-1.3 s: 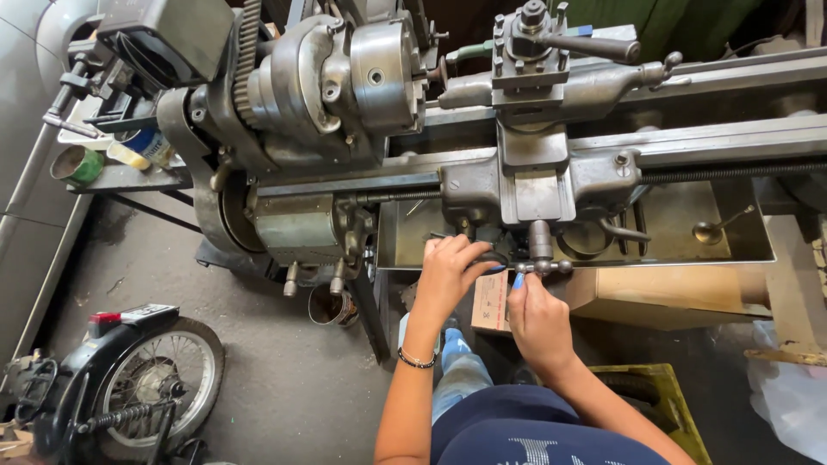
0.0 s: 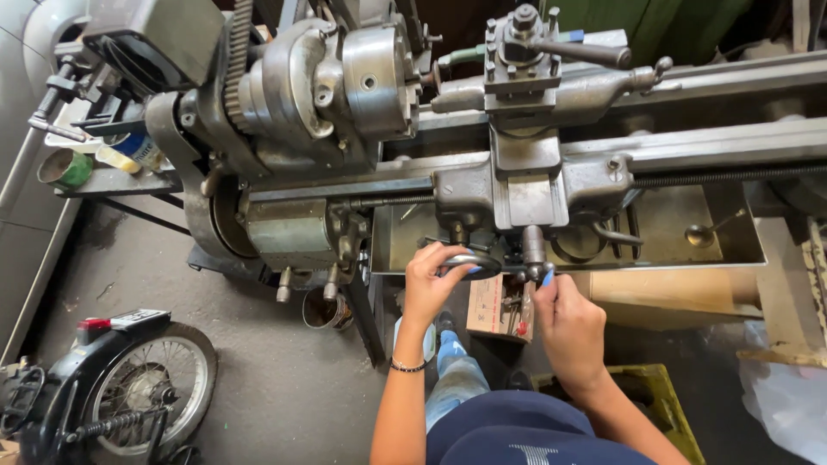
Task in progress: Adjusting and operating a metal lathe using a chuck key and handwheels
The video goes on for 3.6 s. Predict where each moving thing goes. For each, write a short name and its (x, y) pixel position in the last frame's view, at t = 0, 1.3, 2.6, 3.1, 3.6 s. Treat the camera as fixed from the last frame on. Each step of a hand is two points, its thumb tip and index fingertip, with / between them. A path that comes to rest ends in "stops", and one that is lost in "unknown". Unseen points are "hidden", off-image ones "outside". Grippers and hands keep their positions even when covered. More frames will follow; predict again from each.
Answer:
left hand: (476, 263)/(469, 254) (465, 261)/(459, 252) (476, 262)/(468, 253) (434, 260)/(424, 233) (128, 81)/(101, 84)
right hand: (547, 284)/(553, 302) (549, 288)/(550, 303) (548, 288)/(550, 298) (498, 314)/(526, 325) (330, 283)/(347, 288)

